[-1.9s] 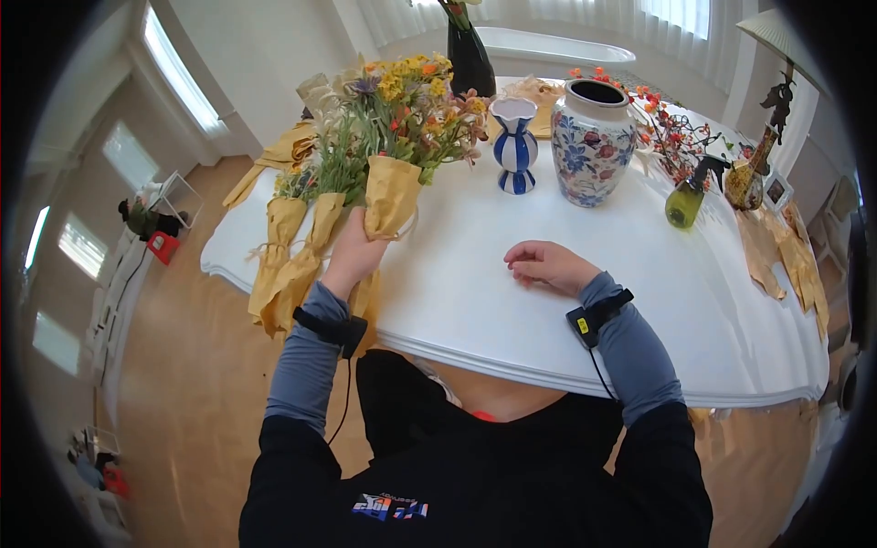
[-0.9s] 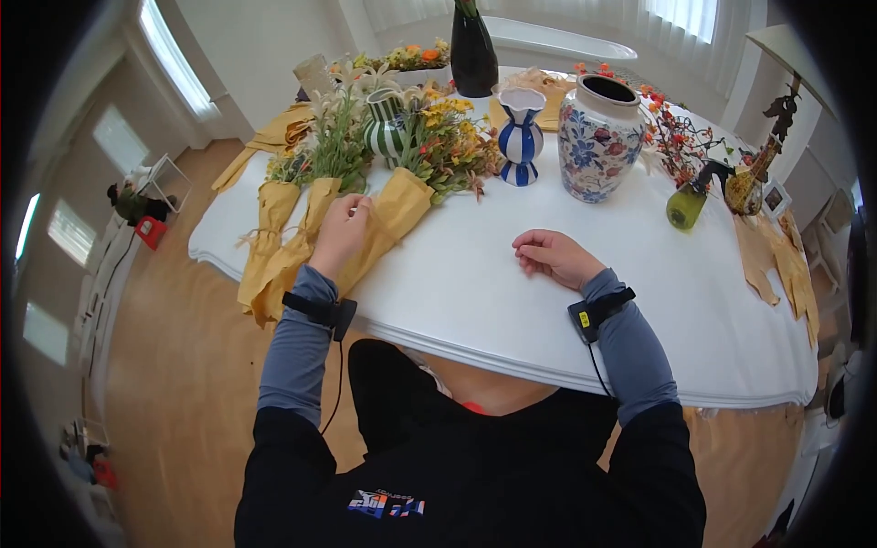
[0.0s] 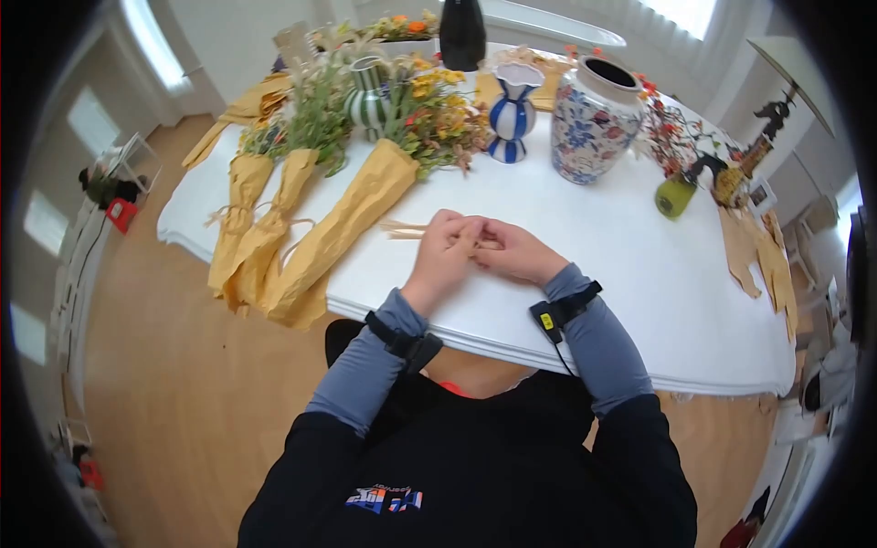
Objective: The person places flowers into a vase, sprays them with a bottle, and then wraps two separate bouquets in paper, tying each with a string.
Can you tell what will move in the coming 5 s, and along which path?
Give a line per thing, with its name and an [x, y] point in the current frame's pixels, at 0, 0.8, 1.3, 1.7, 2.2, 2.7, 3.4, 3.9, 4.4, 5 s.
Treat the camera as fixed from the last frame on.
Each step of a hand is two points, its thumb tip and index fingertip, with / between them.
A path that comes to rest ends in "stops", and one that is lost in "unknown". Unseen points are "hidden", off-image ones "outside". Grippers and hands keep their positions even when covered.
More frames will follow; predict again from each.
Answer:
yellow and orange flower bunch: [432, 116] [432, 116] [432, 116] [432, 116] [432, 116] [432, 116] [432, 116] [432, 116] [432, 116] [430, 137]
yellow wrapping paper: [340, 230] [340, 230] [340, 230] [340, 230] [360, 223] [403, 242] [415, 275] [405, 278] [389, 283] [400, 270]
beige string: [432, 233] [692, 244] [684, 245] stops
left hand: [475, 226]/[483, 227] [456, 242]/[457, 240] [446, 244]/[445, 239] [319, 225]/[309, 221] [322, 235]/[320, 235] [391, 273]/[384, 252] [407, 311]/[417, 306] [368, 276]/[363, 251] [333, 260]/[317, 228] [388, 270]/[379, 257]
right hand: [473, 255]/[462, 232] [706, 229]/[701, 245] [675, 209]/[702, 223] [623, 197]/[633, 191] [535, 208]/[533, 204] [477, 216]/[471, 230] [471, 232]/[473, 248] [468, 244]/[468, 259] [473, 222]/[469, 245] [454, 270]/[451, 266]

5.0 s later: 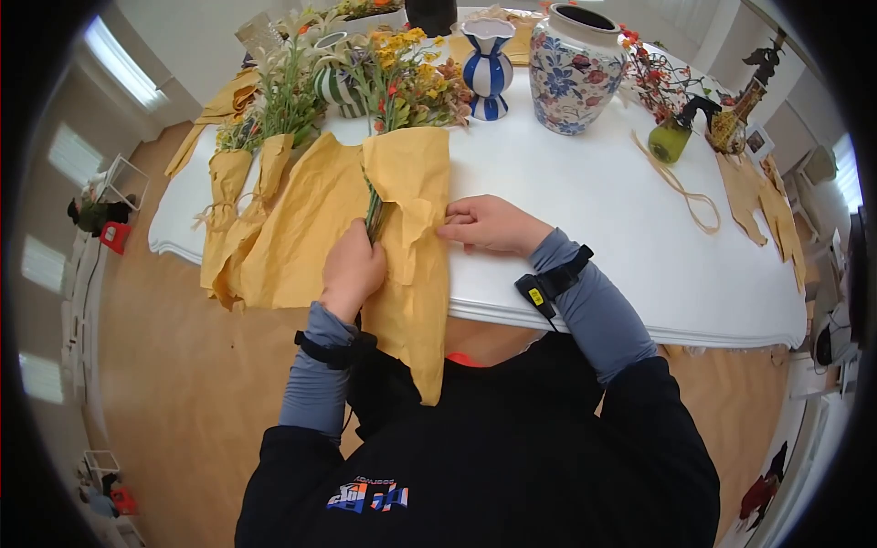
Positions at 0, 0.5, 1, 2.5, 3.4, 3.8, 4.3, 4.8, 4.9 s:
yellow wrapping paper: [384, 240] [434, 245] [549, 240] [736, 231] [728, 228] stops
yellow wrapping paper: [260, 205] [260, 205] [260, 205] [260, 205] [260, 205] [293, 225] [336, 224] [325, 239] [318, 240]
beige string: [258, 197] [258, 197] [258, 197] [258, 197] [258, 197] [315, 198] [349, 191] [329, 186] [302, 179]
left hand: [375, 242]/[364, 231] [377, 227]/[366, 216] [360, 231]/[350, 210] [408, 232]/[398, 197] [304, 206]/[283, 187] [289, 235]/[276, 213] [318, 203]/[318, 194] [310, 183]/[305, 175] [306, 171]/[301, 164]
right hand: [441, 234]/[439, 230] [484, 229]/[475, 216] [647, 245]/[638, 229] [668, 205]/[674, 189] [440, 191]/[438, 181] [435, 197]/[433, 194] [439, 191]/[435, 190] stops

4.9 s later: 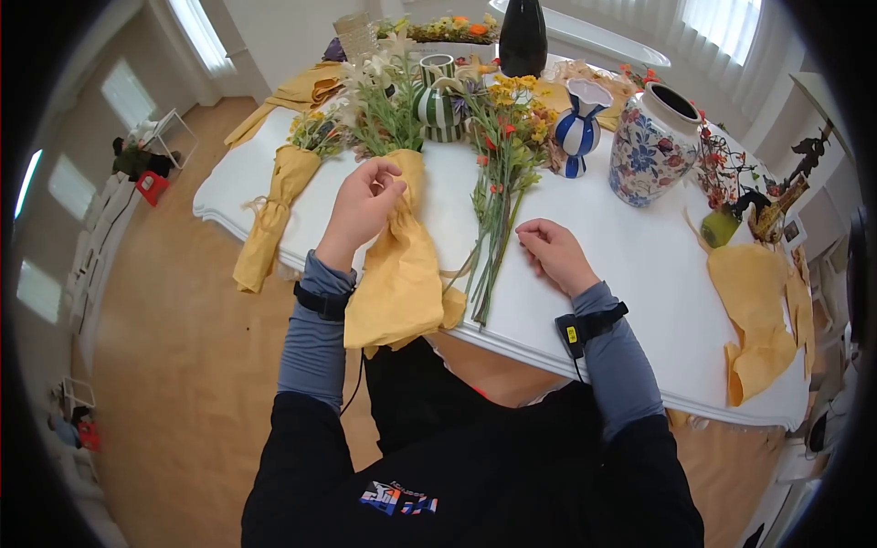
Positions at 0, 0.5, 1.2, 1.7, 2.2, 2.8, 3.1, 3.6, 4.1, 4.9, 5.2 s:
white flower bunch: [385, 107] [385, 107] [385, 107] [385, 107] [385, 107] [385, 107] [385, 107] [385, 107] [385, 107] [387, 136] [388, 128]
yellow wrapping paper: [401, 258] [416, 233] [406, 262] [520, 273] [471, 256] [445, 252] [437, 251] [445, 250] [438, 249] [445, 245] [461, 245]
beige string: [401, 195] [522, 232] [511, 219] [562, 215] [729, 176] [678, 225] stops
left hand: [402, 187]/[398, 178] [521, 231]/[527, 217] [385, 223]/[359, 212] [504, 277]/[493, 210] [507, 299]/[505, 260] [450, 275]/[446, 252] [439, 279]/[429, 254] [390, 268]/[365, 237] [312, 245]/[305, 242] [375, 250]/[359, 242] [364, 244]/[354, 243]
right hand: [523, 236]/[517, 236] [519, 239]/[512, 215] [555, 208]/[539, 222] [609, 201]/[592, 216] [724, 175]/[725, 182] [534, 234]/[535, 243] [513, 264]/[520, 272] [522, 258]/[522, 268] [525, 253]/[525, 265] [525, 257]/[531, 269] [539, 250]/[537, 259]

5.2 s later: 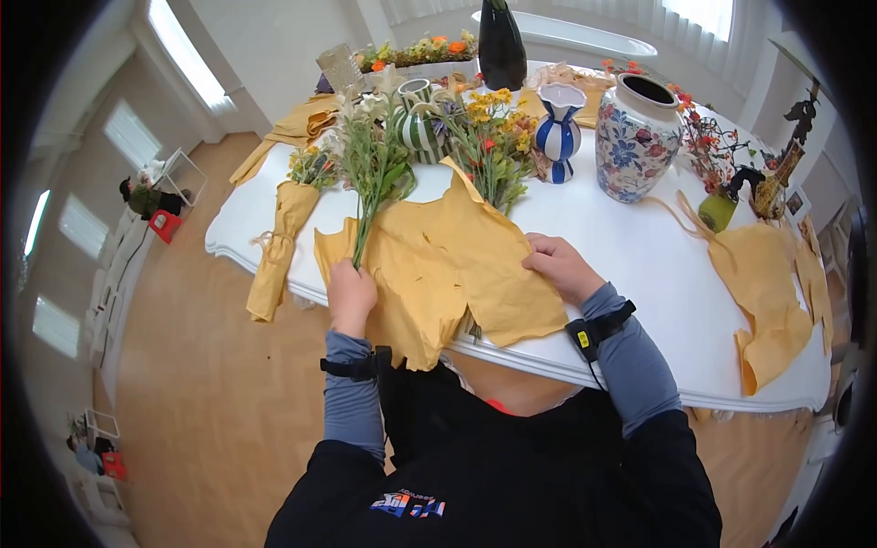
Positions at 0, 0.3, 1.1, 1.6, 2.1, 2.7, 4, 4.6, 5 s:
yellow and orange flower bunch: [492, 148] [492, 148] [494, 156] [487, 133] [312, 52] [334, 142] [373, 151] [364, 145] [364, 145]
white flower bunch: [373, 158] [374, 160] [397, 170] stops
yellow wrapping paper: [441, 263] [499, 268] [576, 283] [554, 285] [544, 295] [543, 293] [536, 292] [517, 287] [502, 330]
left hand: [362, 269]/[353, 269] [356, 268]/[345, 258] [500, 270]/[473, 255] [500, 267]/[485, 234] [357, 199]/[333, 171] [355, 232]/[340, 214] [377, 238]/[351, 206] [458, 263]/[442, 241] [464, 271]/[464, 263]
right hand: [525, 260]/[524, 268] [614, 213]/[593, 194] [666, 203]/[649, 189] [630, 200]/[614, 202] [640, 200]/[628, 204] [633, 205]/[621, 207] [633, 206]/[621, 207] [592, 222]/[613, 196] [552, 301]/[553, 264]

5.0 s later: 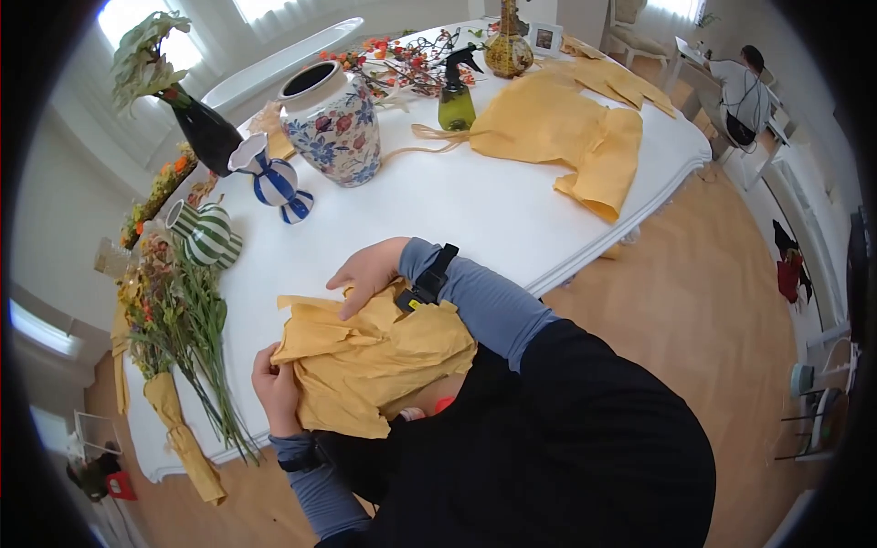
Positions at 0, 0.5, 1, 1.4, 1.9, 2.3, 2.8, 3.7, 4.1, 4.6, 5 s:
yellow wrapping paper: [367, 359] [383, 330] [462, 229] [568, 121] [557, 140] stops
small mixed flower bunch: [149, 359] [149, 359] [149, 359] [149, 359] [149, 359] [149, 359] [149, 356] [81, 385] [55, 343] [167, 309] [170, 313]
yellow wrapping paper: [181, 436] [181, 436] [181, 436] [181, 436] [181, 436] [181, 436] [175, 422] [136, 444] [133, 428] [252, 366] [269, 351]
beige string: [177, 433] [177, 433] [177, 433] [177, 433] [177, 433] [177, 433] [176, 435] [137, 449] [133, 432] [238, 367] [263, 352]
left hand: [285, 352]/[282, 345] [224, 377]/[227, 359] [243, 366]/[242, 354] [245, 369]/[243, 359] [250, 367]/[248, 358] [228, 383]/[220, 375] [189, 434]/[182, 443] [146, 439]/[137, 437] [144, 428]/[135, 424] [257, 367]/[253, 364] [250, 366]/[245, 358]
right hand: [349, 322]/[339, 287] [402, 271]/[404, 255] [544, 109]/[540, 116] [672, 93]/[666, 98] [631, 110]/[668, 104] [365, 226]/[360, 216] [288, 301]/[289, 299] [288, 299]/[290, 298] [289, 302]/[290, 300] [285, 306]/[287, 305] [282, 317]/[275, 311]

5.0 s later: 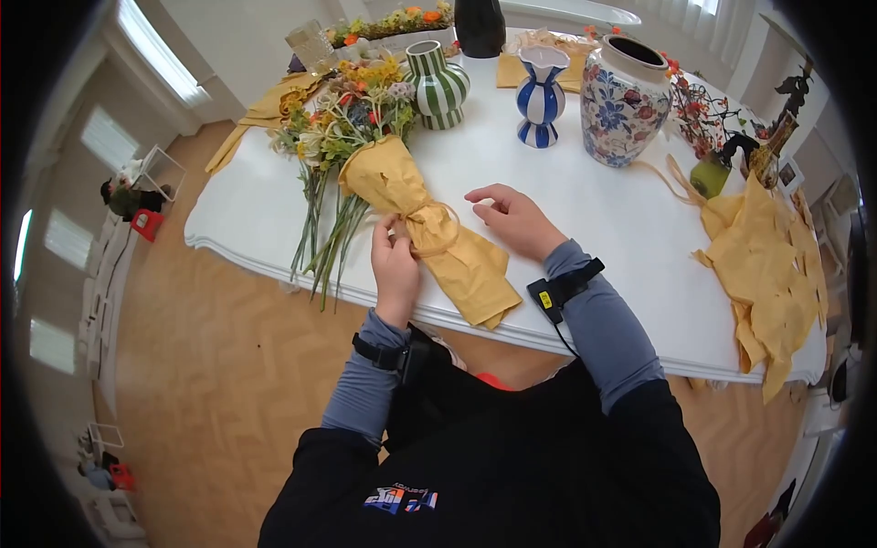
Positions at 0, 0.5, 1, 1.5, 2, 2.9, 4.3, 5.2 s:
yellow wrapping paper: [428, 229] [436, 232] [441, 243] [441, 243] [441, 243] [441, 243] [453, 224] [461, 223]
beige string: [429, 226] [449, 242] [457, 225] [544, 205] [497, 231] [702, 216] stops
left hand: [406, 228]/[405, 217] [447, 252]/[448, 248] [402, 235]/[409, 236] [406, 234]/[409, 231] [405, 234]/[409, 233] [398, 222]/[389, 216] [409, 228]/[405, 211] [441, 252]/[451, 238]
right hand: [478, 214]/[470, 203] [465, 240]/[446, 207] [498, 191]/[490, 198] [599, 144]/[597, 149] [515, 235]/[518, 225] [555, 163]/[546, 166] [493, 220]/[483, 226] [497, 209]/[489, 214]

